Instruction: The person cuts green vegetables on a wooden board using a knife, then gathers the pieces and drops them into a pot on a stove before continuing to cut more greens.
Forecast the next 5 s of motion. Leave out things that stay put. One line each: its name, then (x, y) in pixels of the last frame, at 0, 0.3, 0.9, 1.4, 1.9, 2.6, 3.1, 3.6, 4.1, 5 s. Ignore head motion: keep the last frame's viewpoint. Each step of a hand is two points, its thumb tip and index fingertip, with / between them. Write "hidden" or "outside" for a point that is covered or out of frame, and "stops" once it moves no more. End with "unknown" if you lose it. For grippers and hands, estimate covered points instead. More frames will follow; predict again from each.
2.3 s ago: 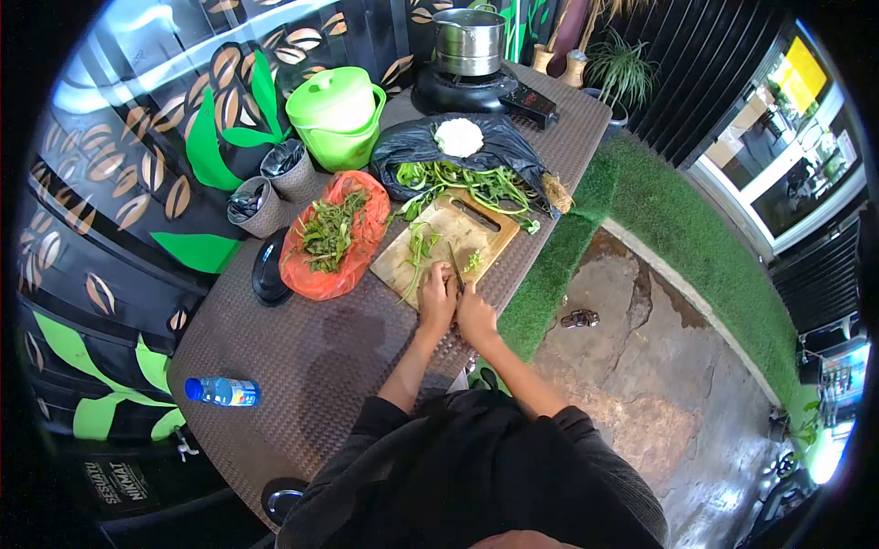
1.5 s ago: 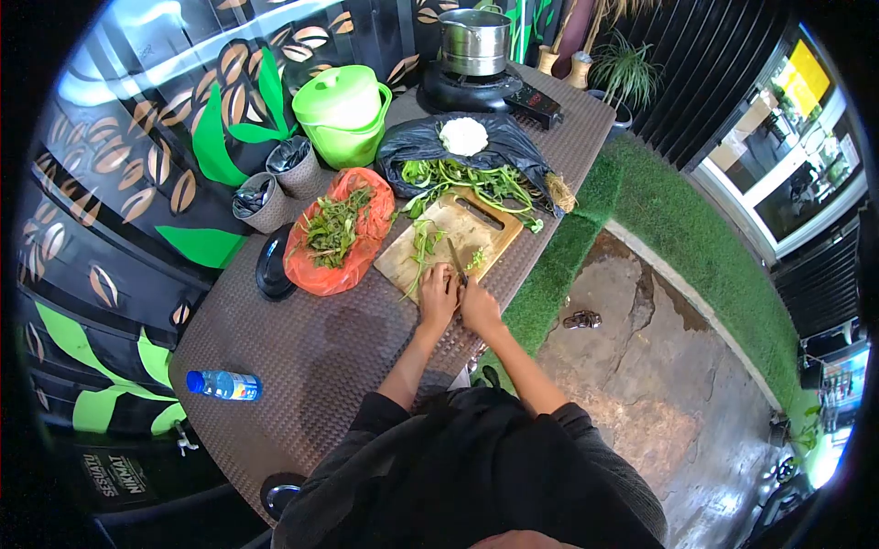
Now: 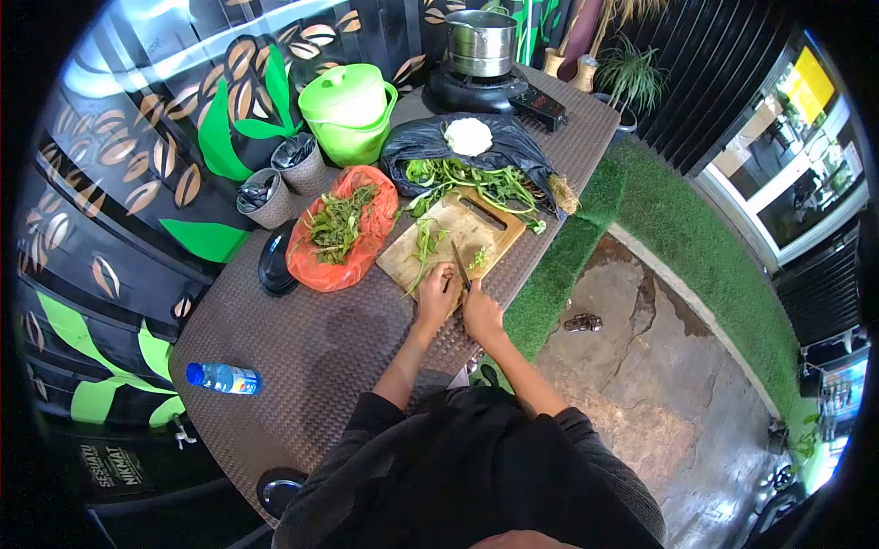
kitchen knife with black handle: (460, 265) (459, 266) (459, 263) (456, 269) (462, 269) (462, 265) (470, 255) (466, 268) (468, 261) (488, 251)
long green vegetable stem: (420, 273) (420, 273) (420, 273) (420, 273) (420, 273) (420, 273) (424, 258) (424, 259) (425, 262) (476, 273)
left hand: (455, 273)/(451, 265) (451, 272)/(448, 269) (452, 273)/(449, 271) (452, 272)/(450, 271) (453, 274)/(452, 263) (454, 275)/(452, 272) (425, 268)/(417, 260) (416, 267)/(413, 266) (427, 270)/(426, 271) (477, 288)/(470, 286)
right hand: (464, 290)/(477, 284) (462, 291)/(475, 282) (465, 287)/(476, 279) (461, 296)/(472, 286) (465, 290)/(477, 286) (465, 289)/(476, 284) (488, 269)/(492, 264) (486, 277)/(485, 267) (486, 268)/(487, 259) (508, 250)/(508, 243)

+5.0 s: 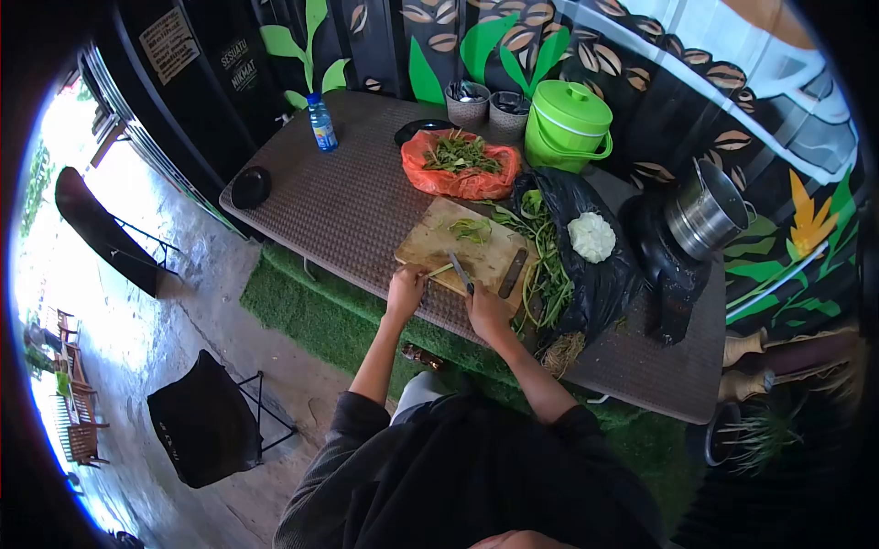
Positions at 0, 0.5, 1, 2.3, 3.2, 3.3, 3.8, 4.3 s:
right hand: (468, 293)/(478, 294) (467, 291)/(478, 289) (464, 294)/(477, 279) (456, 289)/(465, 281) (449, 289)/(463, 269) (452, 290)/(463, 282) (462, 286)/(475, 280) (473, 283)/(484, 277)

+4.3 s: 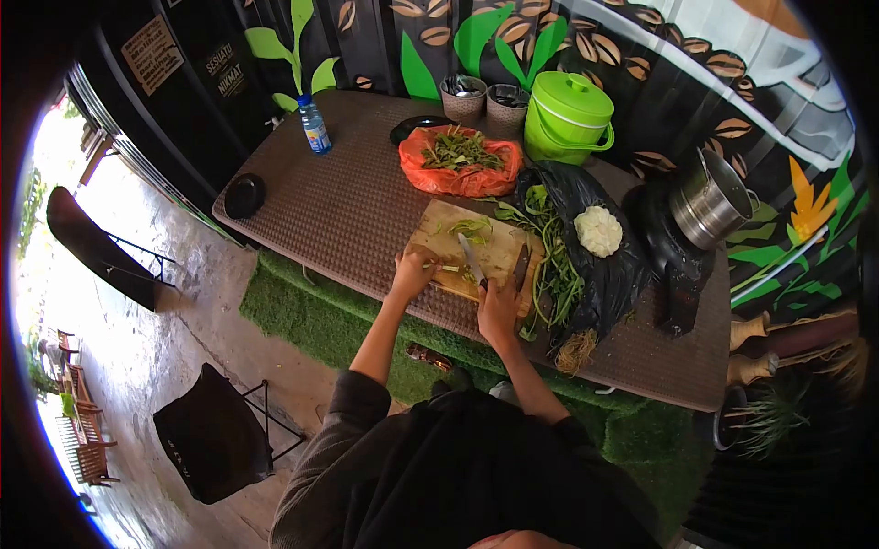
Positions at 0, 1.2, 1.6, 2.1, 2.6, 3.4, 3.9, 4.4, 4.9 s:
kitchen knife with black handle: (474, 264) (454, 276) (447, 268) (449, 271) (445, 279) (440, 268) (436, 273) (439, 272) (444, 272)
wooden cutting board: (474, 254) (455, 252) stops
long green vegetable stem: (448, 268) (440, 276) (440, 279) (438, 282) (437, 282) (435, 283) (432, 282) (434, 283) (440, 280)
left hand: (438, 264)/(437, 259) (429, 278)/(431, 273) (428, 283)/(428, 279) (427, 283)/(426, 281) (427, 284)/(427, 281) (427, 285)/(427, 282) (426, 284)/(425, 280) (429, 284)/(427, 279) (438, 279)/(436, 273)
right hand: (482, 285)/(493, 278) (460, 291)/(469, 277) (456, 283)/(465, 275) (459, 289)/(465, 275) (456, 298)/(463, 290) (448, 287)/(457, 285) (445, 295)/(456, 285) stops

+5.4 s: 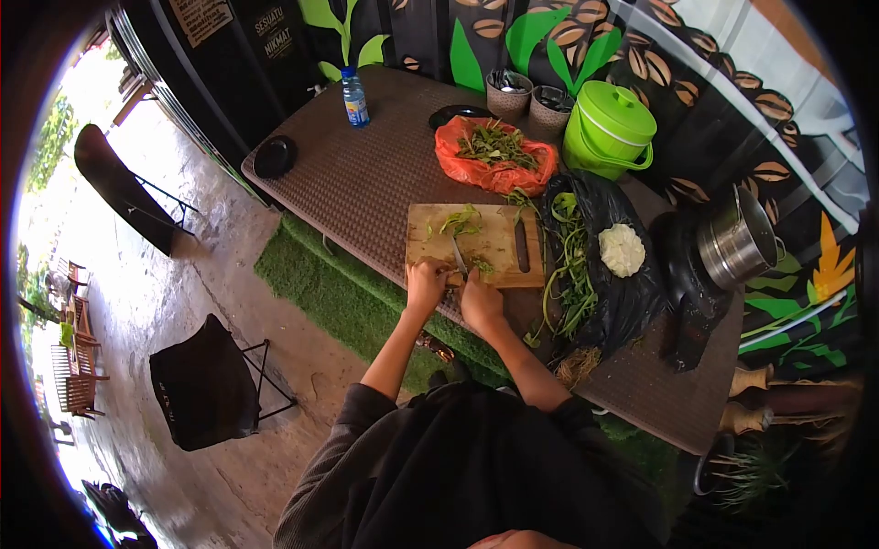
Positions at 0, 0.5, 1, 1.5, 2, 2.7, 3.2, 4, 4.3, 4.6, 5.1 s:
kitchen knife with black handle: (460, 261) (456, 259) (452, 264) (450, 260) (446, 265) (441, 267) (456, 265) (455, 263) stops
left hand: (449, 268)/(445, 262) (448, 269)/(444, 264) (440, 271)/(443, 262) (442, 271)/(436, 266) (436, 273)/(436, 268) (433, 273)/(431, 267) (433, 275)/(432, 271) (446, 269)/(444, 263) stops
right hand: (460, 284)/(474, 273) (456, 281)/(469, 269) (454, 284)/(469, 271) (451, 282)/(462, 277) (447, 287)/(460, 276) (442, 288)/(455, 278) (458, 285)/(468, 282) (456, 286)/(470, 273) (453, 286)/(466, 279) (454, 281)/(466, 272) (452, 285)/(464, 281)

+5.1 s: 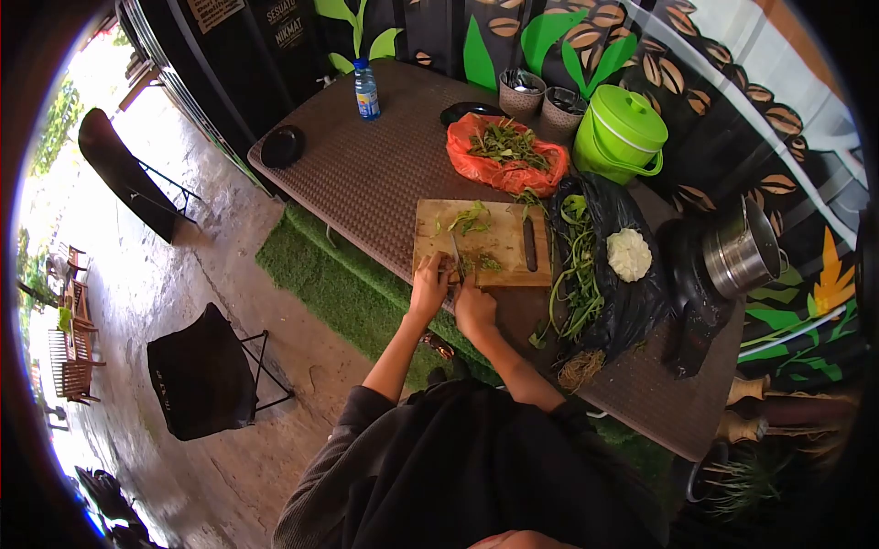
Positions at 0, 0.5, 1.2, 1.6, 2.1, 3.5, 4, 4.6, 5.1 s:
left hand: (449, 266)/(446, 254) (447, 269)/(446, 259) (446, 268)/(441, 262) (446, 268)/(444, 263) (444, 270)/(443, 263) (437, 270)/(435, 264) (435, 271)/(430, 265) stops
right hand: (460, 283)/(472, 279) (455, 279)/(469, 273) (462, 285)/(473, 282) (462, 291)/(473, 279) (454, 282)/(466, 270) (449, 281)/(462, 272) (447, 294)/(459, 283) stops

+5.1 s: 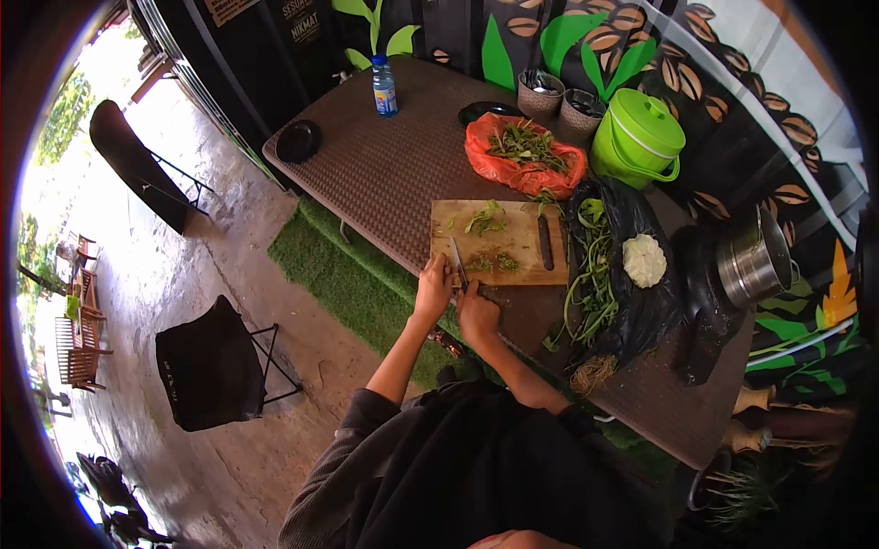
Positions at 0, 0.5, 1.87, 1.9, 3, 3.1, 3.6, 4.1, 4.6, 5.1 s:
kitchen knife with black handle: (459, 265) (496, 262) (504, 270) (504, 271) (537, 236) (533, 232) (536, 228) (540, 232) (536, 228) (552, 207)
left hand: (450, 269)/(444, 265) (469, 231)/(472, 222) (503, 214)/(507, 209) (501, 217)/(504, 211) (509, 201)/(517, 200) (510, 202)/(520, 202) (510, 188)/(519, 183) (510, 201)/(522, 194) (511, 198)/(527, 195) (496, 179)/(501, 172)
right hand: (460, 289)/(473, 285) (495, 283)/(506, 277) (508, 291)/(517, 285) (507, 291)/(516, 285) (539, 244)/(537, 264) (536, 242)/(535, 262) (537, 236)/(529, 251) (544, 239)/(541, 257) (540, 234)/(530, 245) (559, 212)/(555, 226)

